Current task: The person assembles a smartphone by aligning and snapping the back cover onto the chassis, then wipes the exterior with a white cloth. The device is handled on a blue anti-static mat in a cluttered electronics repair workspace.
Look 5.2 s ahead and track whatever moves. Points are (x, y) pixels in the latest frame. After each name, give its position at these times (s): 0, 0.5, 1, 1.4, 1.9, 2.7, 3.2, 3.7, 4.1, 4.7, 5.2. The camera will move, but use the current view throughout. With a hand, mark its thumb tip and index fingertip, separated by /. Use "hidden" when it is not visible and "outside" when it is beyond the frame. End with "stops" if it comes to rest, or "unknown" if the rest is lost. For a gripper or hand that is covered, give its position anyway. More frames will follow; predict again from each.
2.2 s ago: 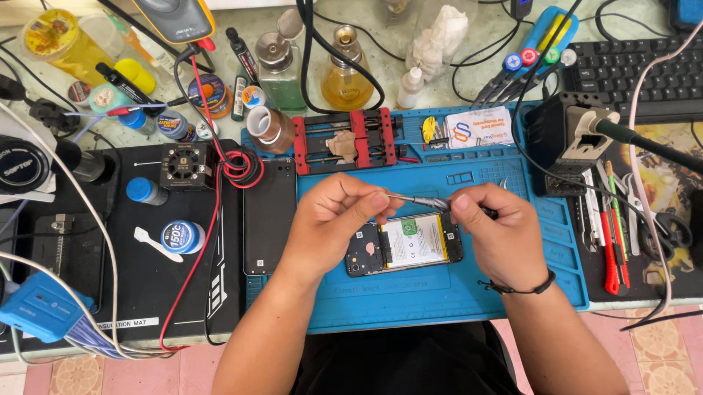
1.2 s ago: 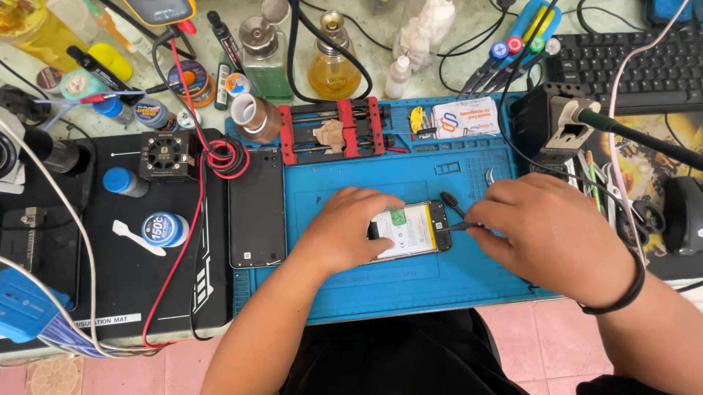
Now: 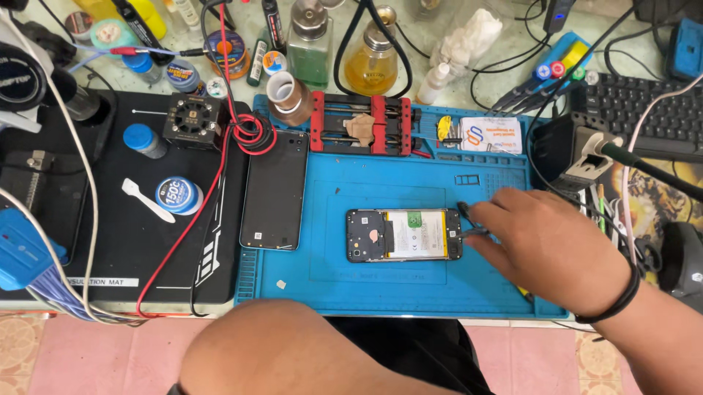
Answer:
silver precision screwdriver: (477, 232) (480, 231) (467, 233) hidden hidden (409, 177) (439, 183) (440, 193) (439, 190) (444, 196) (447, 208)
right hand: (471, 244)/(474, 217) (476, 242)/(488, 226) (469, 233)/(493, 229) (454, 240)/(463, 222) (453, 248)/(455, 223) (399, 184)/(408, 173) (448, 186)/(450, 182) (449, 196)/(448, 192) (441, 193)/(448, 188) (452, 200)/(454, 194) (451, 209)/(454, 207)

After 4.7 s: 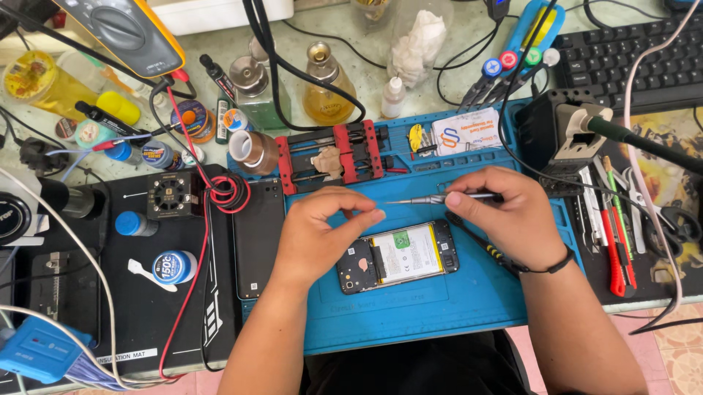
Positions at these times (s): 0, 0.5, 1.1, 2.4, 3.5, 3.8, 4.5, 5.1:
silver precision screwdriver: (443, 199) (445, 212) (486, 217) hidden hidden (473, 267) (430, 209) (453, 187)
left hand: (377, 216)/(369, 205) (389, 232)/(388, 221) (398, 289)/(410, 190) (401, 245)/(395, 183) (349, 166)/(349, 160) (353, 168)/(352, 162) (344, 163)/(347, 158) (374, 200)/(359, 157)
right hand: (451, 201)/(452, 193) (452, 211)/(455, 207) (486, 228)/(491, 217) (475, 278)/(450, 246) (483, 280)/(509, 272) (475, 284)/(488, 263) (429, 215)/(435, 199) (457, 199)/(465, 182)

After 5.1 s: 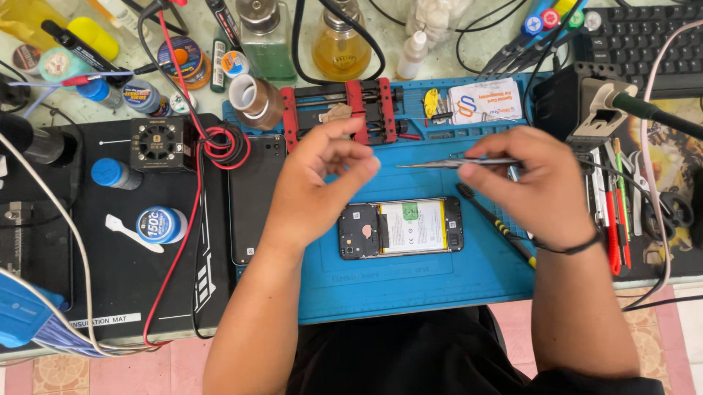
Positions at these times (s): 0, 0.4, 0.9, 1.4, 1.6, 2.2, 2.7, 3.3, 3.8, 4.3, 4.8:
silver precision screwdriver: (459, 162) (471, 182) (472, 189) (468, 190) (469, 185) (512, 179) (499, 209) hidden hidden hidden hidden
left hand: (379, 169)/(366, 123) (401, 207)/(392, 138) (403, 211)/(390, 133) (406, 214)/(397, 132) (402, 208)/(390, 126) (356, 155)/(359, 150) (366, 158)/(367, 154) (363, 146)/(368, 154) (376, 144)/(382, 153) (376, 146)/(381, 157) (368, 149)/(372, 155)
right hand: (462, 174)/(472, 157) (479, 191)/(483, 172) (475, 199)/(484, 182) (476, 202)/(482, 179) (483, 193)/(492, 177) (530, 185)/(541, 171) (498, 211)/(504, 197) (392, 270)/(391, 261) (381, 259)/(367, 253) (365, 265)/(363, 254) (362, 264)/(376, 248)

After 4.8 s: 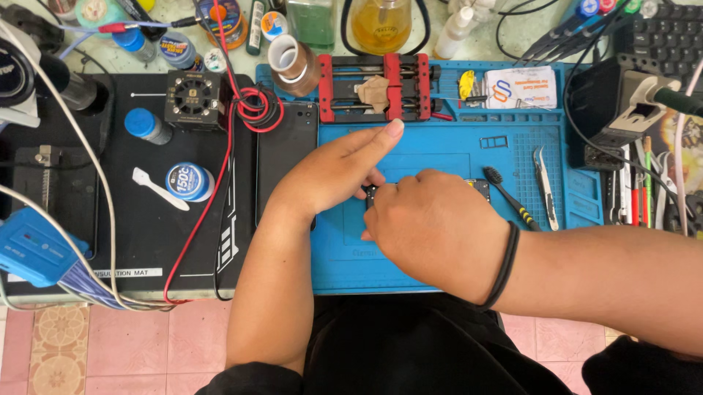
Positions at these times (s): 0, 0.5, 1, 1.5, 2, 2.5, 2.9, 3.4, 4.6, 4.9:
silver precision screwdriver: hidden hidden (491, 131) (495, 79) (505, 87) stops
blue phone back cover with black interior: (285, 150) (285, 150) (285, 150) (285, 150) (285, 150) (335, 200) (406, 193) (407, 182) (359, 202) (374, 203)
left hand: (396, 128)/(394, 138) (385, 137)/(384, 139) (377, 140)/(378, 145) (380, 138)/(378, 145) (265, 118)/(267, 92) (234, 210)/(224, 172) (371, 258)/(351, 171) (384, 261)/(368, 175) (346, 275)/(329, 192) (355, 285)/(338, 197)
right hand: (379, 242)/(394, 228) (371, 254)/(376, 245) (503, 145)/(494, 128) (496, 108)/(488, 98) (316, 195)/(329, 178) (355, 218)/(365, 195) (401, 226)/(413, 204) (433, 247)/(429, 236) (471, 142)/(474, 131) (444, 155)/(442, 145)

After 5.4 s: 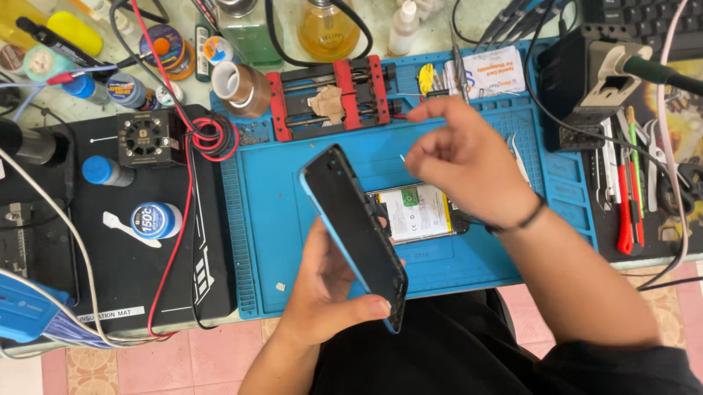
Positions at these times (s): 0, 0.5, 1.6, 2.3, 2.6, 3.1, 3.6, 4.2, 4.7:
blue phone back cover with black interior: (354, 236) (399, 235) (394, 237) (402, 245) (409, 243) (402, 240) (351, 213) (425, 210) (415, 226)
tiny light-blue side button: (403, 159) (397, 184) (399, 196) (406, 198) hidden hidden hidden hidden hidden
left hand: (386, 311)/(353, 203) (423, 315)/(386, 191) (414, 324)/(388, 200) (416, 333)/(396, 208) (424, 331)/(393, 206) (426, 329)/(392, 205) (394, 270)/(348, 179) (490, 277)/(431, 169) (448, 308)/(416, 188)
right hand: (408, 162)/(409, 118) (404, 189)/(421, 138) (414, 202)/(413, 163) (412, 218)/(408, 188) (418, 217)/(416, 172) (415, 224)/(414, 179) (427, 209)/(424, 194) (464, 258)/(455, 216) (461, 218)/(468, 179)

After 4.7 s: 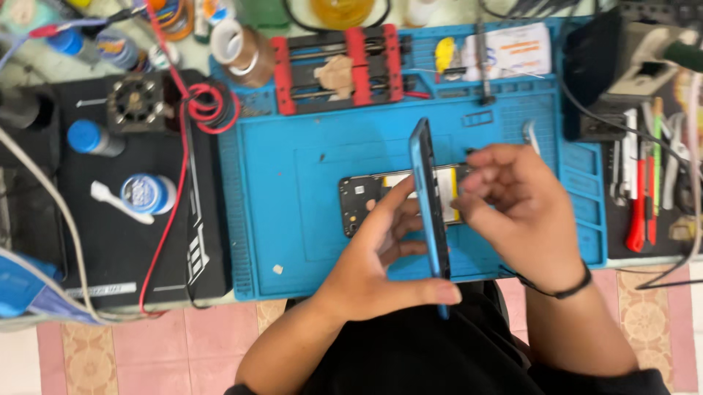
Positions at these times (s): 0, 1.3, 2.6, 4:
blue phone back cover with black interior: (431, 216) (445, 240) (422, 237) (423, 242)
left hand: (449, 297)/(422, 173) (446, 331)/(442, 202) (423, 327)/(413, 202) (426, 341)/(414, 211)
right hand: (465, 206)/(476, 165) (453, 199)/(455, 171) (437, 198)/(446, 161) (439, 198)/(443, 184)

